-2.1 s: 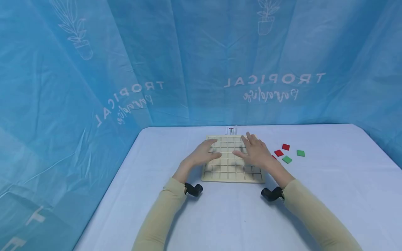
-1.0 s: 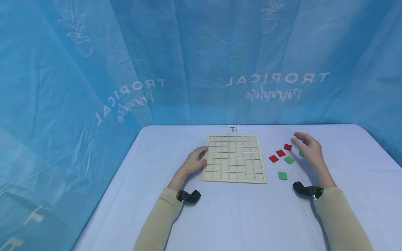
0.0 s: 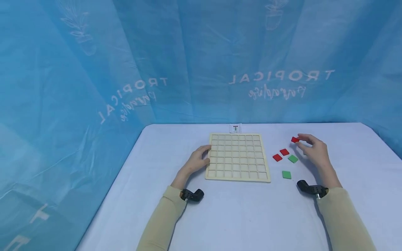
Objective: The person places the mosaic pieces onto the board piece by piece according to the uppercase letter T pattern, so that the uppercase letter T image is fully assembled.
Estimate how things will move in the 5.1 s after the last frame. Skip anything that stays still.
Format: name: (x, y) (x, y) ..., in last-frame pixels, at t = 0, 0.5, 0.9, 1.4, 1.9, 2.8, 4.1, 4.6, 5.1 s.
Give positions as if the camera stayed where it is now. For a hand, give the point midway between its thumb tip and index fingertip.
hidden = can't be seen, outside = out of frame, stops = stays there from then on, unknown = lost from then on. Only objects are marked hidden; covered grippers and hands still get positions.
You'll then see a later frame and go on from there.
red square tile: (295, 139) (266, 127) (241, 130) (229, 138) (229, 142) stops
red square tile: (285, 152) (285, 152) (285, 152) (285, 152) (285, 152) hidden (284, 152) (284, 151) (276, 135)
right hand: (292, 138) (263, 126) (238, 128) (226, 136) (224, 140) (245, 124) (279, 149) (280, 149) (271, 133)

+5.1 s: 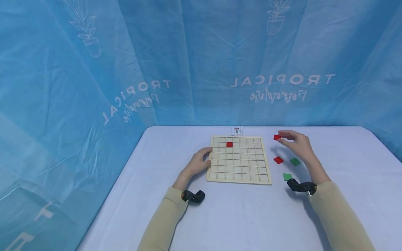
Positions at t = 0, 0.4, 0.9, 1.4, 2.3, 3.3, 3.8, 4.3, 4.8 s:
red square tile: (277, 137) (254, 136) (238, 137) (237, 144) stops
red square tile: (278, 160) (278, 160) (278, 160) (278, 160) (278, 160) (277, 159) (278, 159) (271, 139) (247, 135)
right hand: (272, 136) (249, 134) (234, 136) (233, 142) (244, 132) (273, 158) (275, 158) (267, 137) (244, 133)

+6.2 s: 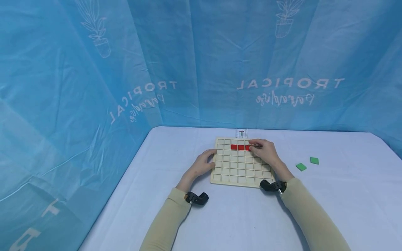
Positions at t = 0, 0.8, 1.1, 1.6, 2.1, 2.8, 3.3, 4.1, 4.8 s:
green square tile: (314, 160) (314, 160) (314, 160) (314, 160) (314, 160) (302, 141) (267, 137) (244, 143) (242, 152)
right hand: (244, 144) (299, 137) (314, 147) (314, 159) (311, 159) (300, 140) (265, 135) (242, 142) (239, 151)

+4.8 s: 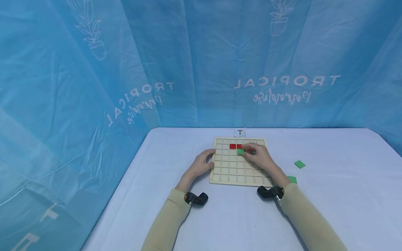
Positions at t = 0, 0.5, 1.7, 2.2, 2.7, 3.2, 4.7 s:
green square tile: (300, 164) (300, 164) (300, 164) (300, 164) (300, 164) (299, 164) (250, 140)
right hand: (237, 150) (237, 150) (264, 135) (302, 151) (299, 161) (295, 162) (248, 139)

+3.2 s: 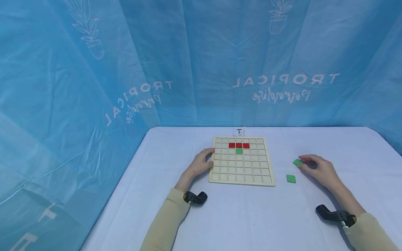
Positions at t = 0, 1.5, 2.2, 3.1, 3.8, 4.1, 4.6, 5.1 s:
green square tile: (298, 162) (250, 139) (240, 151) (239, 157) stops
right hand: (294, 160) (247, 138) (237, 150) (235, 153) (268, 143) (284, 155) (287, 170) (284, 176)

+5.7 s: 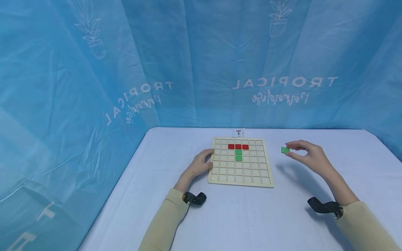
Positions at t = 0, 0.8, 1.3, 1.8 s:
green square tile: (285, 150) (243, 150) (238, 161) hidden
right hand: (280, 149) (239, 149) (234, 159) unknown

